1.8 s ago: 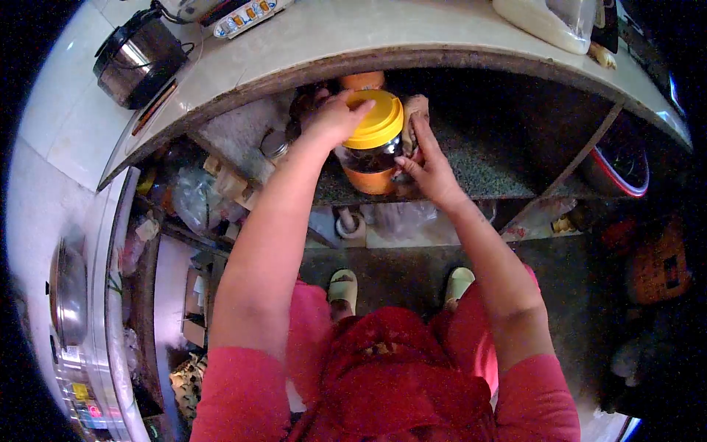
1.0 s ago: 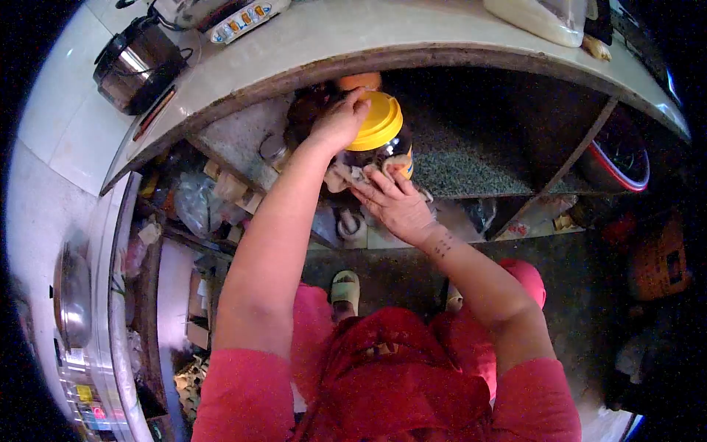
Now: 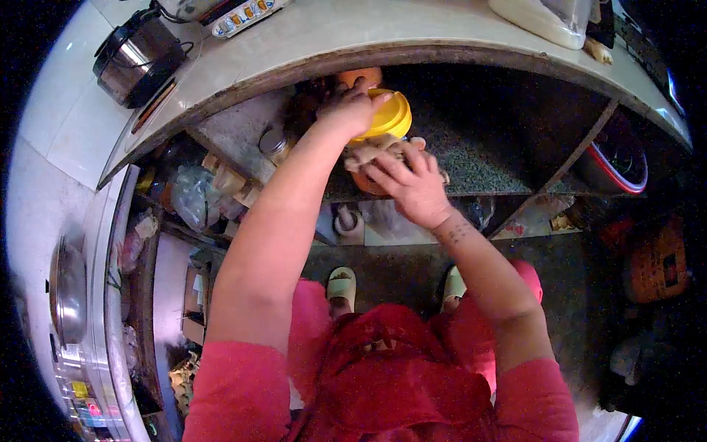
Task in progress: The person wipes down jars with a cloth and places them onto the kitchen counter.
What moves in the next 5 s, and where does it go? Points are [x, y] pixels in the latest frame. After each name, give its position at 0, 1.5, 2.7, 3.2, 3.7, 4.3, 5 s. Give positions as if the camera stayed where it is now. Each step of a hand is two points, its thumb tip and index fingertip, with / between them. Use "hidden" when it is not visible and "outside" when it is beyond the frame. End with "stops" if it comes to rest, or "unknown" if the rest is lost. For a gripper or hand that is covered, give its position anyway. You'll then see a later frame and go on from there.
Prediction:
yellow-lidded jar with orange label: [379, 138] [385, 145] [391, 135] [387, 131] [385, 135] [394, 134] [400, 133]
stained beige cloth: [378, 152] [429, 158] [390, 176] [391, 143] [423, 152] [427, 144] [417, 172]
left hand: [386, 96]/[366, 83] [384, 90]/[378, 88] [375, 85]/[370, 85] [374, 86]/[369, 84] [395, 86]/[370, 71] [429, 108]/[385, 80] [423, 100]/[385, 84]
right hand: [389, 186]/[367, 168] [431, 175]/[434, 143] [394, 204]/[377, 182] [400, 178]/[379, 154] [423, 173]/[427, 140] [421, 164]/[439, 122] [426, 194]/[409, 182]

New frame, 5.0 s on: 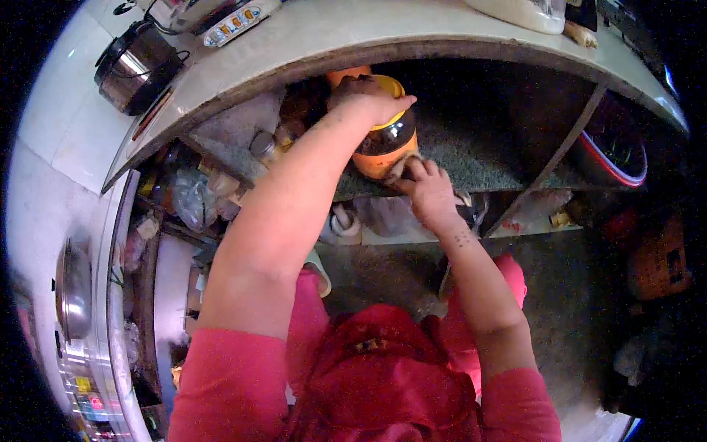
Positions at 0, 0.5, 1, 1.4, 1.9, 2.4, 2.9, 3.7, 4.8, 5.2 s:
yellow-lidded jar with orange label: [386, 131] [357, 113] [356, 97] [366, 95] [350, 99] stops
stained beige cloth: [404, 170] [415, 155] [423, 138] [433, 138] [434, 140] [428, 155] [428, 162] [450, 148] [395, 125] [320, 152]
clear red-lidded jar of white powder: [519, 12] [519, 12] [519, 12] [519, 12] [519, 12] [519, 12] outside [361, 213] [384, 171] [397, 173]
left hand: [408, 98]/[371, 84] [366, 133]/[354, 114] [363, 118]/[356, 106] [362, 98]/[360, 89] [371, 136]/[365, 115] outside unknown
right hand: [414, 191]/[397, 180] [427, 182]/[411, 164] [441, 169]/[420, 143] [451, 169]/[431, 141] [452, 170]/[432, 143] [444, 187]/[424, 158] [443, 193]/[426, 164] [452, 168]/[450, 143] [396, 152]/[400, 121] [337, 200]/[315, 173]

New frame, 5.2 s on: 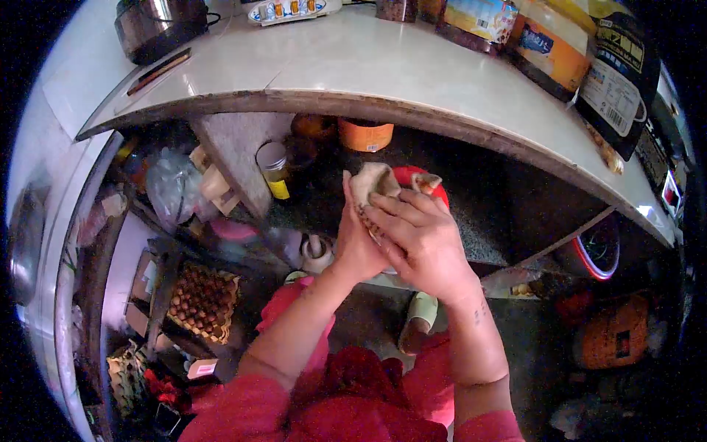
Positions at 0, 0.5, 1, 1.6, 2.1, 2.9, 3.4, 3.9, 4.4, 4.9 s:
stained beige cloth: [379, 190] [388, 174] [418, 164] [388, 182] [440, 188] [448, 219] [451, 227] [454, 221] [443, 224] [394, 244]
clear red-lidded jar of white powder: [411, 219] [403, 220] [411, 213] [410, 213] [415, 209] [411, 202] [404, 212] [405, 208] [403, 207] [400, 201]
left hand: [413, 235]/[377, 171] [424, 233]/[351, 162] [427, 231]/[354, 164] [415, 219]/[364, 164] [423, 229]/[369, 167] [429, 225]/[384, 159] [440, 230]/[448, 154] [463, 185]/[442, 153] [455, 176]/[437, 147] [447, 159]/[420, 130]
right hand: [383, 243]/[370, 210] [399, 182]/[399, 167] [419, 170]/[428, 161] [389, 209]/[395, 179] [428, 150]/[428, 140] [455, 221]/[462, 203] [465, 216]/[461, 207] [434, 230]/[469, 214] [402, 243]/[446, 223] [393, 268]/[380, 249]

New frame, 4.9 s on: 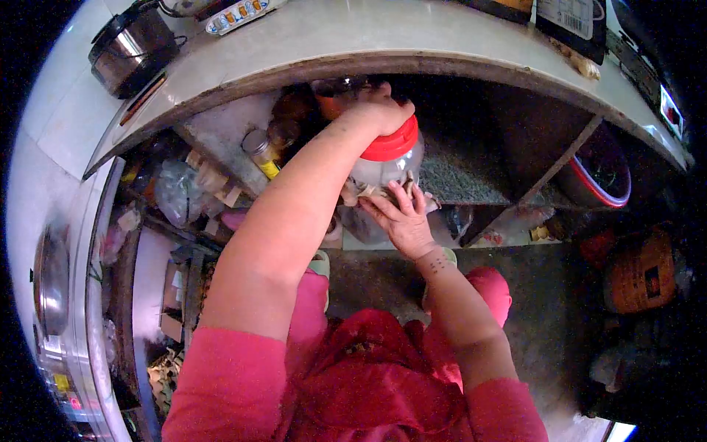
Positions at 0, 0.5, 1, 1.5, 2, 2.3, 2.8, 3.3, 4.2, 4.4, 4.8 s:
stained beige cloth: [378, 194] [413, 181] [419, 172] [415, 191] [414, 172] [412, 189] [416, 173] [419, 156] [418, 157] [405, 179] [414, 139]
left hand: [410, 102]/[382, 84] [419, 125]/[408, 102] [419, 130]/[389, 93] [424, 117]/[388, 90] [423, 115]/[387, 89] [425, 117]/[388, 91] [425, 117]/[388, 90] [425, 107]/[392, 93] [425, 117]/[386, 86] [422, 109]/[378, 82] [403, 104]/[367, 82]
right hand: [383, 218]/[364, 201] [404, 182]/[425, 161] [418, 164]/[443, 147] [390, 205]/[425, 174] [386, 184]/[430, 155] [390, 203]/[428, 172] [387, 191]/[430, 160] [394, 164]/[435, 135] [385, 181]/[430, 148] [391, 183]/[431, 156] [399, 159]/[425, 121]

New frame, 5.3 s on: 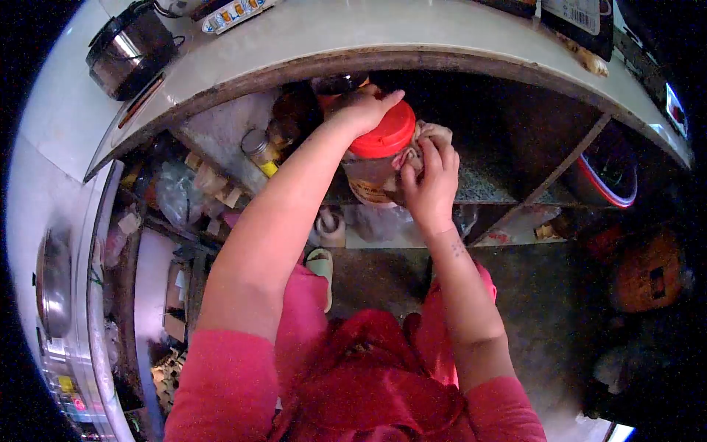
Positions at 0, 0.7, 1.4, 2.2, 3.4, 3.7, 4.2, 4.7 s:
stained beige cloth: [420, 149] [412, 149] [420, 127] [418, 137] [411, 153] [426, 153] [378, 176] [396, 171]
clear red-lidded jar of white powder: [378, 156] [378, 153] [380, 152] [375, 144] [384, 144] [389, 145] stops
left hand: [400, 94]/[377, 91] [397, 92]/[371, 87] [394, 88]/[369, 87] [376, 93]/[356, 90] [373, 97]/[353, 88] [389, 101]/[346, 91] [390, 105]/[359, 87] [420, 136]/[398, 81]
right hand: [410, 164]/[422, 137] [404, 166]/[412, 145] [413, 139]/[419, 114] [410, 164]/[415, 130] [385, 170]/[423, 127] [422, 135]/[440, 120] [376, 204]/[357, 184] [385, 197]/[381, 170]

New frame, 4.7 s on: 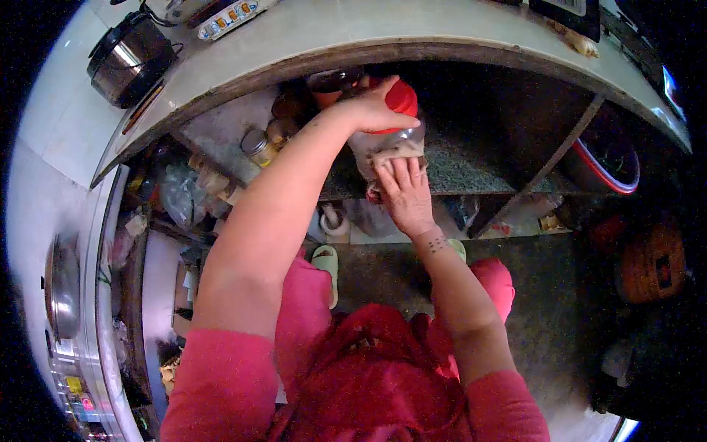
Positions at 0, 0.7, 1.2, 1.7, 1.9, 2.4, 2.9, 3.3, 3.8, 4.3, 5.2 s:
stained beige cloth: [392, 164] [415, 158] [405, 138] [419, 139] [435, 151] [356, 162] [438, 148] [428, 156] [394, 139] [437, 145] [441, 148]
clear red-lidded jar of white powder: [388, 137] [367, 145] [362, 150] [374, 155] [381, 153] [383, 151] [389, 161] [381, 155] [388, 151] [399, 163] [399, 164]
left hand: [414, 128]/[390, 76] [334, 154]/[306, 133] [352, 173]/[312, 136] [365, 194]/[323, 139] [366, 196]/[324, 139] [364, 195]/[320, 143] [376, 209]/[350, 142] [330, 150]/[324, 146] [374, 183]/[335, 144] [388, 207]/[367, 148] [388, 209]/[361, 147]
right hand: [383, 189]/[377, 164] [414, 149]/[436, 124] [397, 158]/[402, 124] [409, 151]/[422, 121] [433, 140]/[448, 123] [350, 209]/[348, 169] [433, 140]/[449, 118] [419, 148]/[443, 125] [377, 175]/[387, 143] [439, 137]/[442, 119] [443, 137]/[449, 117]

